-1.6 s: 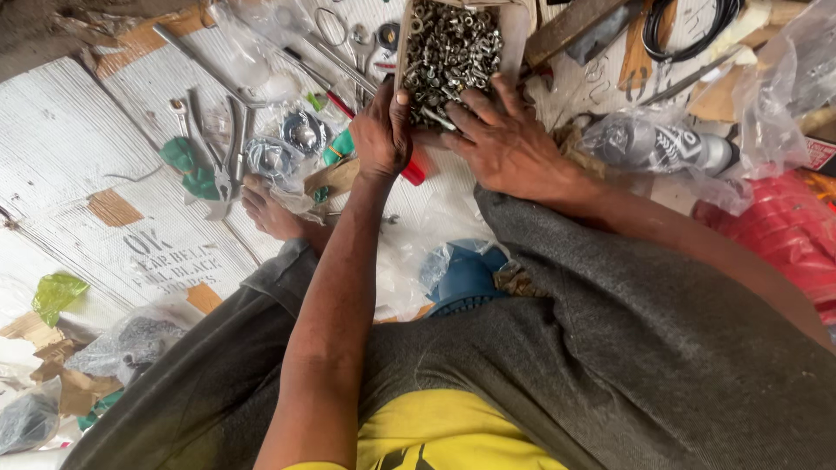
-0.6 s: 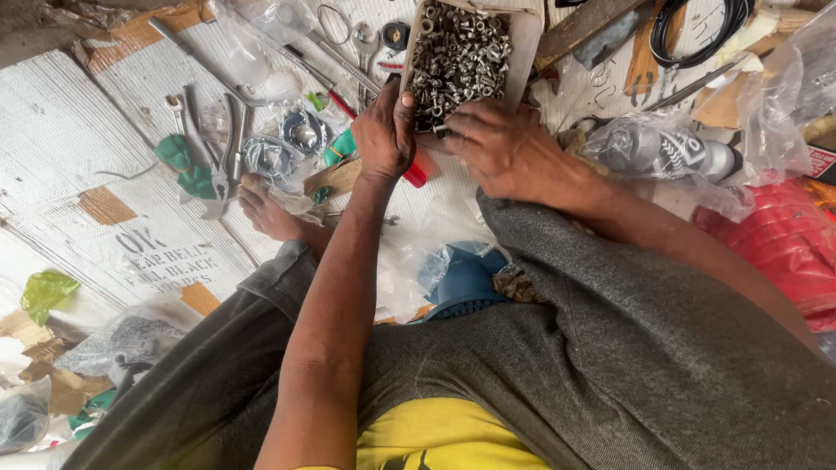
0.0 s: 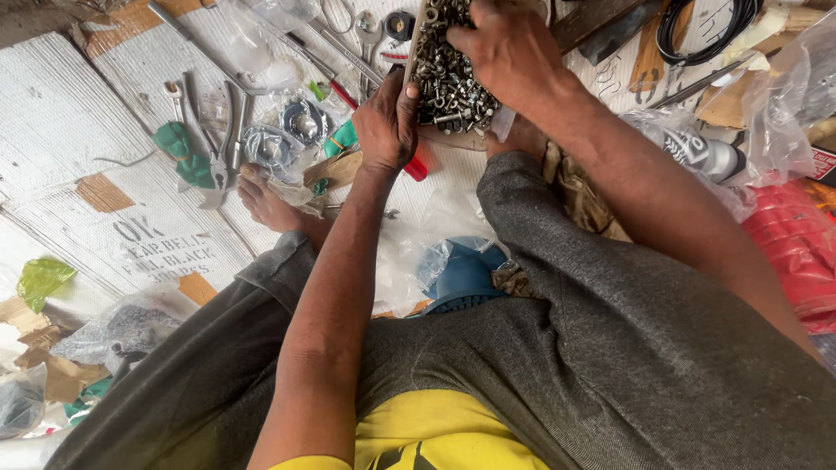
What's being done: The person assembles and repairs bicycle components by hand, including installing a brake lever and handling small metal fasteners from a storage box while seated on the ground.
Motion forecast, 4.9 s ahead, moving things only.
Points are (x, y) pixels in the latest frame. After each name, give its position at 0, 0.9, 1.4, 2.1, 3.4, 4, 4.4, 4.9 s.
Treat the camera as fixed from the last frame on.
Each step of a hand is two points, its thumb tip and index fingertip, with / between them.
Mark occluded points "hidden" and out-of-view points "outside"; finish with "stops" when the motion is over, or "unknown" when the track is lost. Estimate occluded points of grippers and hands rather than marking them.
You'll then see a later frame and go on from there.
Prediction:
plastic box of nuts and bolts: (460, 68) (462, 91) stops
small silver nut: hidden (536, 114) outside outside hidden hidden outside outside
left hand: (411, 86)/(409, 77) (381, 88)/(388, 87) (281, 204)/(296, 153) outside outside outside outside (476, 449)/(515, 421)
right hand: (483, 38)/(463, 39) (530, 119)/(547, 109) outside outside outside outside outside outside

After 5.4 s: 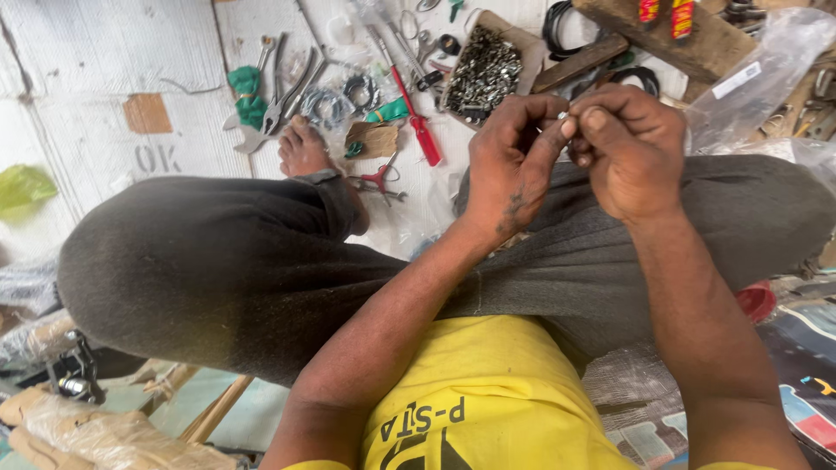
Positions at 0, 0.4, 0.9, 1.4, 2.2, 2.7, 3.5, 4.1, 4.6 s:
left hand: (566, 126)/(561, 112) (575, 138)/(572, 116) (572, 120)/(558, 127) (477, 72)/(489, 99) (514, 82)/(519, 127) (535, 87)/(535, 126) (536, 84)/(534, 122) (539, 61)/(542, 106) (536, 60)/(556, 86)
right hand: (599, 117)/(585, 114) (600, 118)/(590, 99) (590, 124)/(581, 129) (533, 148)/(531, 132) (569, 116)/(567, 106) (566, 118)/(567, 103) (554, 104)/(547, 131) (571, 93)/(570, 83) (566, 89)/(562, 92)

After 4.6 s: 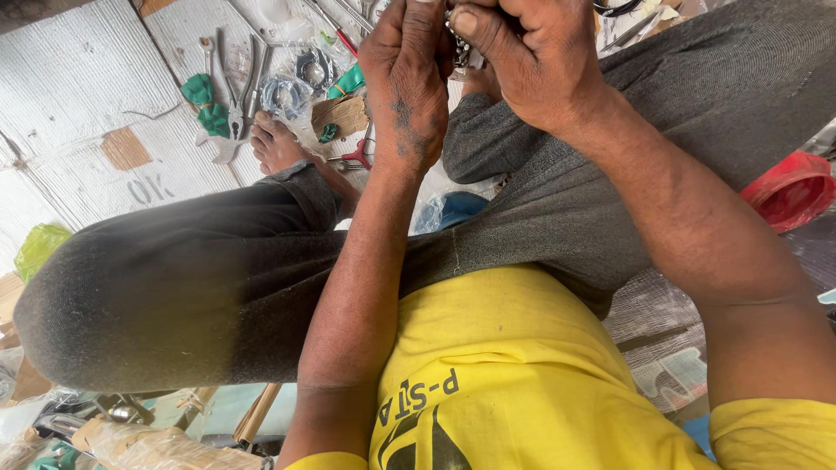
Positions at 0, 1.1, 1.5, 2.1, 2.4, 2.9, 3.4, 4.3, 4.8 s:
left hand: (422, 3)/(456, 22) outside outside outside outside outside outside outside outside
right hand: (461, 18)/(461, 24) (444, 51)/(429, 43) outside outside outside (452, 0)/outside outside outside/(443, 4) outside

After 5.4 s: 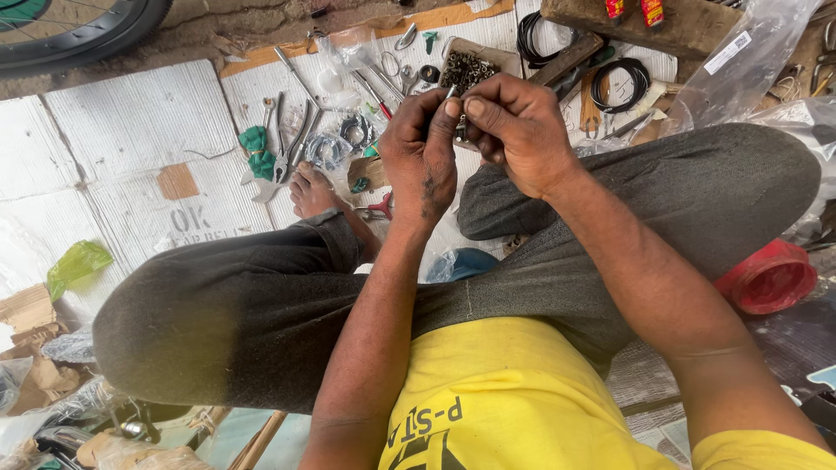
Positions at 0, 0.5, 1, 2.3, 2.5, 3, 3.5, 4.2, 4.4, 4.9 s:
long silver bolt: (449, 130) (438, 157) hidden hidden hidden hidden hidden hidden hidden (469, 125)
small metal nut: hidden (536, 72) hidden hidden hidden (466, 116) (471, 121) hidden hidden hidden
left hand: (450, 104)/(452, 102) (420, 104)/(451, 107) (430, 99)/(455, 124) (470, 112)/(473, 140) (480, 113)/(478, 138) (444, 106)/(464, 132) (458, 117)/(464, 126) (471, 94)/(470, 113) (463, 82)/(469, 107) (452, 87)/(474, 106)
right hand: (475, 105)/(469, 112) (534, 58)/(524, 47) (503, 84)/(496, 64) (490, 106)/(476, 83) (480, 84)/(464, 73) (479, 107)/(470, 106) (478, 118)/(469, 110) (487, 115)/(489, 121) (490, 114)/(491, 121) (483, 115)/(485, 123)

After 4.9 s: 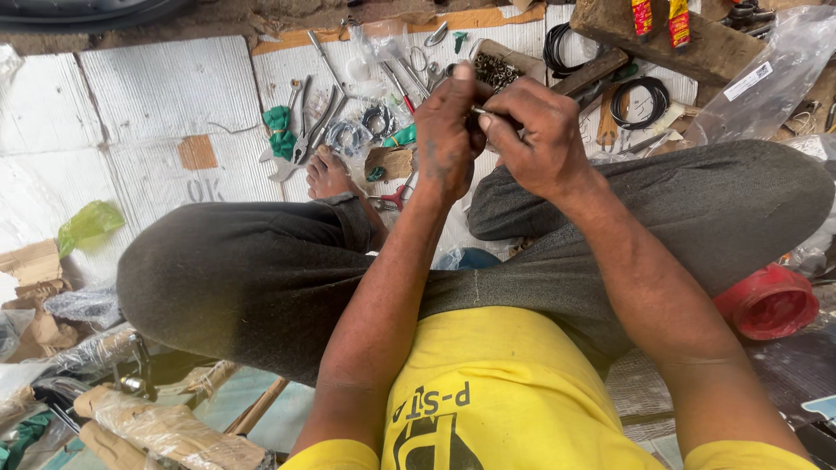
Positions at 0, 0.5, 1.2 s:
long silver bolt: (481, 112) (495, 86) hidden
left hand: (465, 72)/(487, 92) (475, 82)/(481, 92) outside
right hand: (495, 101)/(497, 110) (497, 85)/(500, 84) (433, 55)/(437, 55)

